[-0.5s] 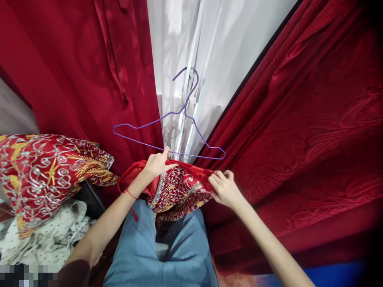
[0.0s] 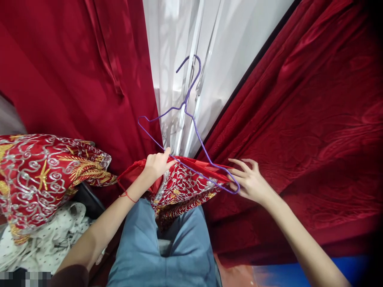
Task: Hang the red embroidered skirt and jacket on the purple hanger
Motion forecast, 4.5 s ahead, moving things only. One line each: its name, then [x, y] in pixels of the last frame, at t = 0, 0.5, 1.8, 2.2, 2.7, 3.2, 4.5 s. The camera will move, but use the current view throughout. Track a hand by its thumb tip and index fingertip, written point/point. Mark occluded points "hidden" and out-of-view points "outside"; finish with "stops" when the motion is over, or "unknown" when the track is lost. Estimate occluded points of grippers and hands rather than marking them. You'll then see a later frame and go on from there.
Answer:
right hand: [229, 180]/[226, 181] [240, 177]/[239, 179] [230, 167]/[228, 169] [232, 154]/[227, 153] [207, 152]/[203, 145] [207, 151]/[210, 154] [204, 152]/[207, 155]

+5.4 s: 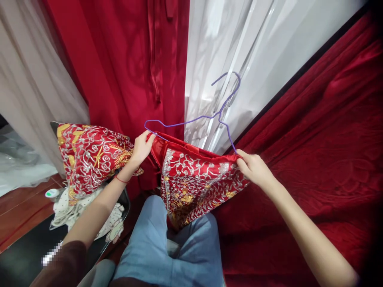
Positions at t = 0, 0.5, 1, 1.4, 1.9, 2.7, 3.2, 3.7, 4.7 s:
red embroidered skirt: [194, 182] [188, 177] [190, 178] [194, 178] [192, 178] [190, 176] [199, 175] stops
purple wire hanger: [211, 126] [210, 125] [212, 126] [216, 126] [213, 125] [215, 125] [217, 127] [216, 129] [219, 123]
left hand: [155, 133]/[155, 137] [140, 116]/[140, 120] [153, 121]/[151, 120] [174, 112]/[174, 115] [168, 130]/[168, 127] [175, 132]/[170, 138] [177, 135]/[173, 139] [168, 128]/[165, 141] [171, 129]/[174, 135]
right hand: [237, 158]/[240, 163] [237, 159]/[235, 162] [233, 163]/[243, 172] [237, 167]/[252, 171] [235, 164]/[242, 157] [230, 161]/[245, 166] [249, 155]/[266, 164] [255, 170]/[255, 173] [195, 148]/[208, 129]

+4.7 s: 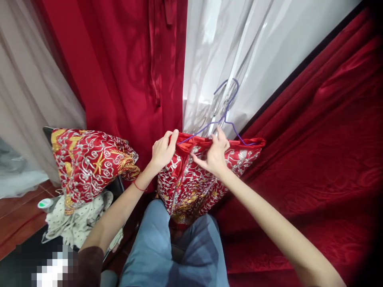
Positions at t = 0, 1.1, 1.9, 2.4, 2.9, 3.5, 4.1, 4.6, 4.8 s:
red embroidered skirt: [200, 177] [199, 176] [202, 168] [202, 167] [202, 165] [201, 166] [196, 170] [198, 169] [196, 172]
left hand: [173, 132]/[175, 139] [171, 151]/[164, 140] [169, 169]/[163, 167] [172, 194]/[171, 190] [172, 186]/[175, 183] [178, 189]/[178, 191] [171, 184]/[169, 184] [169, 132]/[168, 140] [162, 129]/[163, 134]
right hand: [197, 151]/[209, 132] [173, 110]/[183, 110] [174, 179]/[177, 183] [175, 182]/[175, 188] [174, 181]/[174, 187] [183, 159]/[180, 163] [195, 151]/[195, 156] [255, 151]/[252, 151] [253, 155]/[250, 158]

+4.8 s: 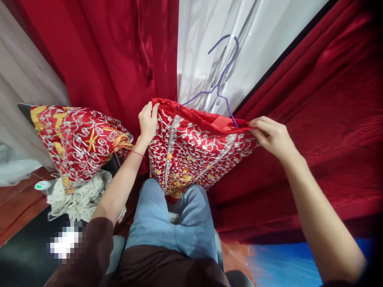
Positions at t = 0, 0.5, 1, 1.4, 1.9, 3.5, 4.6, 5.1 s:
red embroidered skirt: [193, 147] [197, 148] [198, 151] [199, 145] stops
left hand: [157, 103]/[157, 110] [170, 93]/[167, 103] [180, 107]/[181, 106] [181, 158]/[185, 157] [175, 167]/[178, 172] [178, 147]/[177, 147] [174, 157]/[172, 160] [177, 159]/[174, 161]
right hand: [248, 127]/[245, 130] [238, 122]/[245, 124] [240, 126]/[243, 124] [201, 164]/[198, 167] [185, 164]/[184, 163] [202, 168]/[195, 172] [176, 147]/[175, 150] [179, 153]/[175, 155]

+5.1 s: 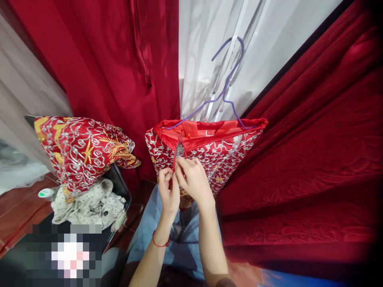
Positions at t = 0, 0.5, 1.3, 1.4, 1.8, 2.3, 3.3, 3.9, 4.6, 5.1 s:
red embroidered skirt: [203, 155] [203, 155] [205, 156] [201, 159] [199, 158] [200, 161] [204, 161] [202, 164] stops
left hand: [176, 172]/[173, 174] [176, 173]/[175, 173] [168, 158]/[162, 155] [160, 150]/[155, 148] [174, 145]/[173, 145] [175, 137]/[177, 141] [159, 129]/[163, 132] [188, 151]/[187, 150] [189, 156]/[186, 154] [181, 143]/[180, 145]
right hand: [178, 166]/[174, 168] [178, 170]/[175, 173] [195, 164]/[189, 163] [214, 161]/[208, 158] [191, 152]/[188, 145] [189, 137]/[183, 137] [186, 140]/[181, 136] [188, 139]/[188, 140] [185, 152]/[178, 152] [187, 141]/[184, 140]

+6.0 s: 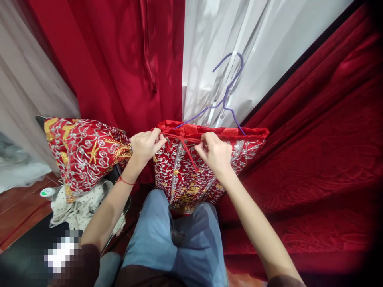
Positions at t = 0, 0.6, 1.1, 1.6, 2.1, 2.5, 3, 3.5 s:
left hand: [159, 134]/[158, 136] [155, 138]/[156, 136] [163, 126]/[162, 123] [163, 117]/[161, 117] [179, 124]/[170, 123] [181, 118]/[180, 127] [180, 127]/[178, 136] [168, 120]/[170, 118]
right hand: [202, 142]/[201, 141] [209, 149]/[205, 146] [257, 141]/[258, 139] [258, 139]/[259, 145] [249, 143]/[255, 131] [240, 145]/[247, 147] [239, 147]/[248, 148] [248, 149]/[254, 138]

